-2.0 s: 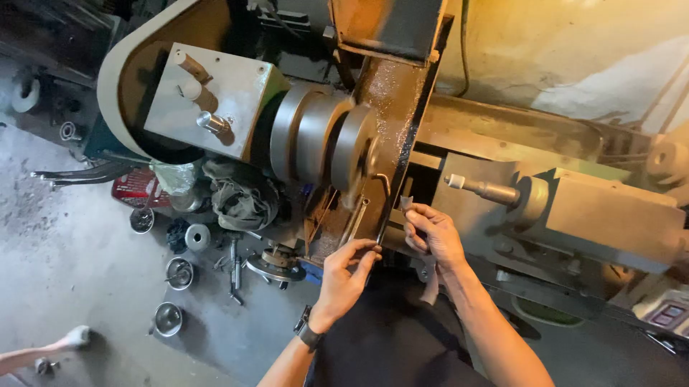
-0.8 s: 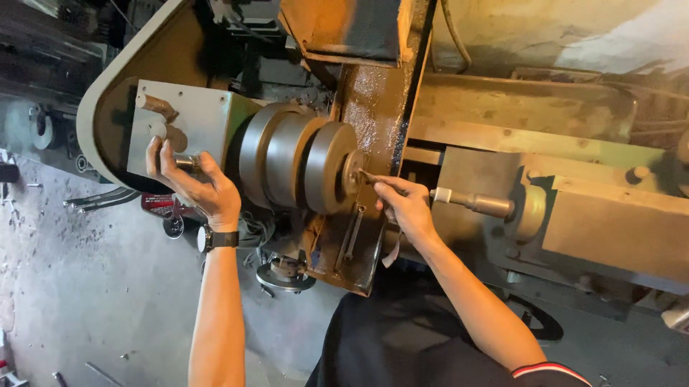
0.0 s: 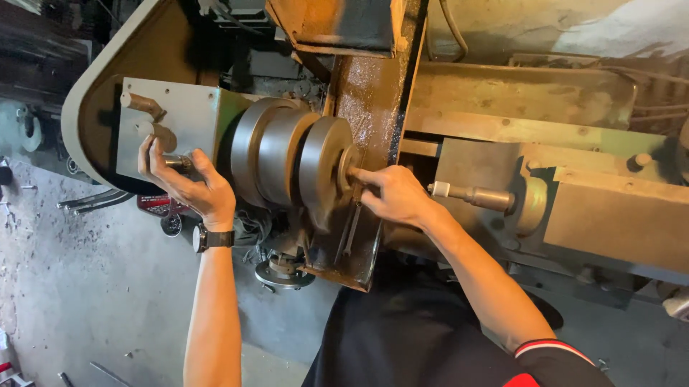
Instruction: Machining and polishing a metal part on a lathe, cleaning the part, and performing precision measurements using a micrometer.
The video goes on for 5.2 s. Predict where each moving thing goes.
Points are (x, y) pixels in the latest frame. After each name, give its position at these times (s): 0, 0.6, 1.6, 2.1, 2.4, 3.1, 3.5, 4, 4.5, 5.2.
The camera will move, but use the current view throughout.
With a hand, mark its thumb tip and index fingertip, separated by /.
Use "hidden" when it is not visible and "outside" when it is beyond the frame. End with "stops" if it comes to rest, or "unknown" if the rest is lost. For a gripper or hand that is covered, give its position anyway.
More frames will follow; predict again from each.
sandpaper strip: (358, 183) (383, 221) (386, 218) (388, 216) (387, 213) (394, 213) (399, 242) outside hidden hidden
grey-green rag: (250, 226) (250, 226) (250, 226) (250, 226) (250, 226) (250, 226) hidden hidden hidden (212, 216)
left hand: (194, 151)/(157, 138) (192, 149)/(156, 141) (193, 151)/(159, 142) (194, 150)/(160, 142) (194, 152)/(160, 143) (194, 152)/(163, 145) (187, 182)/(156, 178) (446, 322)/(453, 300) (440, 319)/(446, 296) (241, 227)/(203, 217)
right hand: (366, 194)/(352, 171) (366, 190)/(340, 170) (365, 186)/(342, 173) (363, 186)/(343, 178) (362, 188)/(342, 175) (367, 186)/(344, 175) (386, 216)/(377, 181) outside (647, 255)/(659, 256) (323, 343)/(319, 332)

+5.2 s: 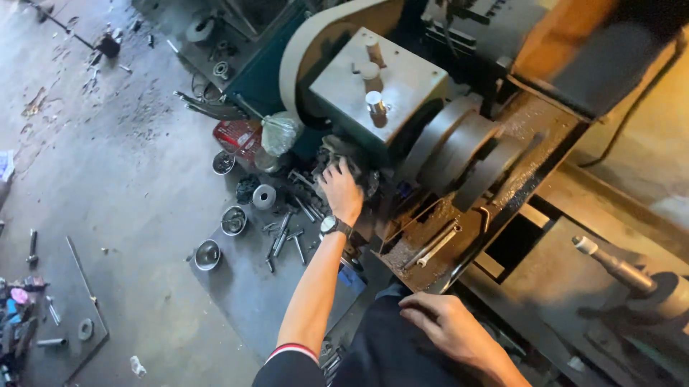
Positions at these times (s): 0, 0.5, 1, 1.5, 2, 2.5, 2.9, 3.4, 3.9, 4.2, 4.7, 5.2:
grey-green rag: (342, 163) (263, 205) (377, 270) (530, 294) (517, 235) (499, 228) (494, 238) (485, 246) (427, 233) (335, 208) (327, 225) (355, 195)
shiny steel pin: (375, 103) (375, 103) (375, 103) (375, 103) (375, 103) (375, 103) (375, 103) (375, 103) (375, 103) (375, 103) (378, 87) hidden
round lathe chuck: (463, 156) (463, 156) (463, 156) (463, 156) (463, 156) (440, 160) (459, 153) stops
left hand: (359, 186)/(342, 159) (228, 216)/(214, 197) (316, 243)/(336, 232) (509, 338)/(524, 311) (482, 168)/(488, 165) (485, 110)/(469, 101) (397, 208)/(396, 196) (436, 268)/(439, 259) (399, 264)/(402, 258) (315, 212)/(311, 196) (280, 223)/(312, 198) (370, 226)/(371, 215)
right hand: (407, 314)/(403, 304) (424, 298)/(414, 295) (456, 312)/(449, 297) (516, 321)/(553, 276) (516, 244)/(536, 214) (502, 215)/(511, 187) (504, 211)/(512, 193) (509, 216)/(505, 200) (428, 257)/(421, 220) (379, 255)/(369, 246) (353, 96)/(370, 82) (372, 202)/(368, 212)

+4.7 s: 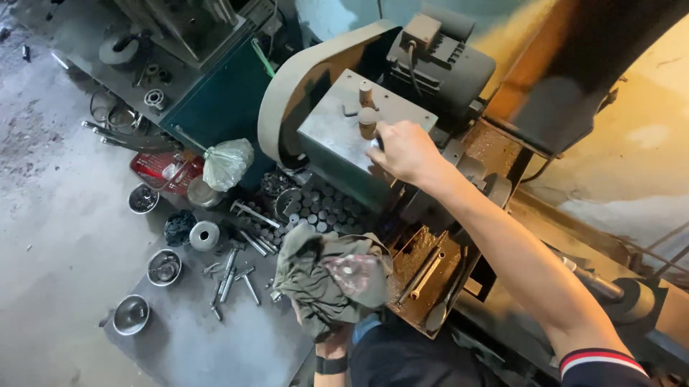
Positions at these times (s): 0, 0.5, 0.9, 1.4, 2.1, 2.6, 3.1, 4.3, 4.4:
grey-green rag: (332, 277) (353, 241) (387, 272) (378, 286) (343, 227) stops
shiny steel pin: (380, 140) hidden hidden hidden (471, 293) (510, 297) (519, 298) (497, 233) (497, 234)
needle bearing ring: hidden (379, 158) (379, 158) (379, 158) (379, 158) (478, 265) (509, 292) (477, 231) (477, 232)
left hand: (287, 285)/(318, 253) (381, 275)/(378, 262) (400, 310)/(402, 291) (377, 301)/(372, 285) (381, 171)/(366, 159) (498, 285)/(505, 258) (529, 308)/(544, 283) (470, 171)/(473, 158) (469, 171)/(473, 157)
right hand: (367, 152)/(380, 138) (394, 255)/(390, 265) (422, 281)/(412, 279) (424, 317)/(425, 303) (488, 309)/(474, 287) (518, 312)/(518, 290) (531, 311)/(527, 292) (504, 240)/(509, 226) (503, 239)/(509, 225)

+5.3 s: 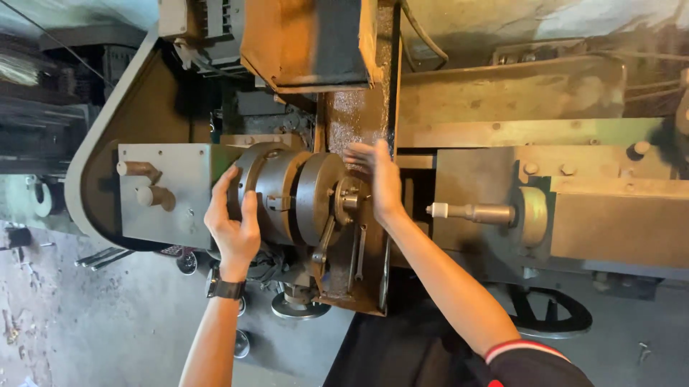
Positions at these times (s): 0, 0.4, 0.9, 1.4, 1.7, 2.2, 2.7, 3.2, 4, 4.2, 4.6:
shiny steel pin: (351, 201) (349, 204) hidden hidden hidden hidden hidden hidden hidden hidden (340, 224)
bent metal rod: (386, 269) (386, 269) (386, 269) (386, 269) (359, 278) (344, 293) (315, 284) (314, 269) (319, 286) (338, 300) (391, 225)
round lathe chuck: (291, 196) (287, 197) (286, 198) (283, 201) (284, 204) (281, 208) (268, 202) stops
left hand: (248, 191)/(233, 169) (246, 195)/(231, 173) (245, 189)/(230, 170) (243, 193)/(217, 174) (248, 199)/(224, 177) (254, 217)/(222, 194) (354, 181)/(358, 172) (354, 177)/(361, 169) (373, 186)/(363, 173) (381, 189)/(367, 176) (350, 231)/(348, 214)
right hand: (379, 143)/(350, 145) (361, 134)/(321, 157) (358, 134)/(335, 143) (363, 292)/(392, 267) (364, 292)/(383, 282) (362, 283)/(360, 285) (332, 277)/(323, 261) (322, 265)/(316, 251) (343, 299)/(321, 294) (366, 319)/(350, 308) (396, 260)/(400, 245)

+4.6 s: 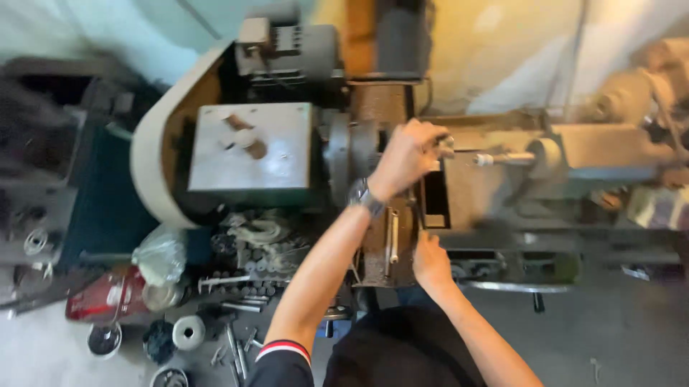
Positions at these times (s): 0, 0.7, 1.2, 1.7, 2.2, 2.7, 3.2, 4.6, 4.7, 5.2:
grey-green rag: (258, 231) (261, 244) (254, 234) (266, 232) (278, 229) stops
shiny steel pin: (444, 143) (260, 137) stops
left hand: (444, 155)/(442, 143) (239, 198)/(227, 186) (259, 242)/(251, 239) (410, 278)/(410, 271) (632, 308)/(632, 292) (609, 291)/(605, 280) (564, 294)/(559, 283) (575, 280)/(568, 268) (578, 276)/(575, 265) (598, 267)/(589, 260)
right hand: (421, 251)/(424, 236) (278, 247)/(272, 220) (274, 236)/(274, 221) (513, 260)/(517, 252) (625, 231)/(670, 217) (628, 227)/(648, 216) (579, 201)/(579, 199) (594, 187)/(598, 184) (629, 210)/(629, 209) (612, 235)/(597, 227)

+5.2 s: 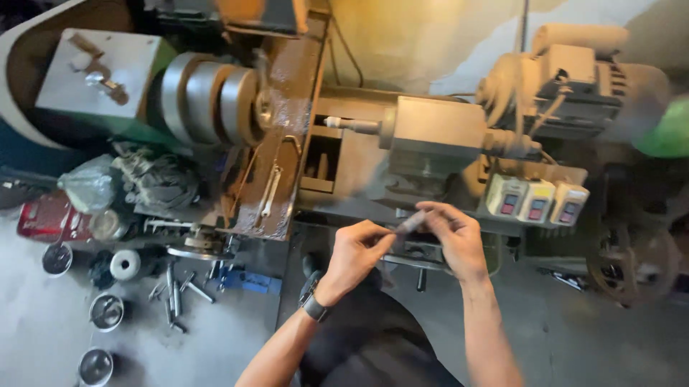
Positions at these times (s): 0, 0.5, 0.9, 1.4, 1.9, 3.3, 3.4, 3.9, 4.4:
sandpaper strip: (409, 224) (335, 217) (304, 206) (288, 183) (289, 188) (302, 140) (300, 138) (295, 128) (295, 126)
left hand: (395, 243)/(394, 236) (327, 232)/(334, 233) (270, 245)/(276, 243) (272, 218)/(275, 205) (279, 225)/(279, 213) (161, 77)/(133, 61) (163, 75)/(134, 58) (161, 71)/(127, 57) (166, 74)/(138, 61)
right hand: (428, 216)/(419, 208) (339, 215)/(335, 214) (305, 208)/(305, 206) (289, 188)/(291, 182) (289, 205)/(291, 200) (313, 146)/(308, 144) (311, 144)/(306, 141) (297, 139)/(293, 125) (301, 139)/(289, 120)

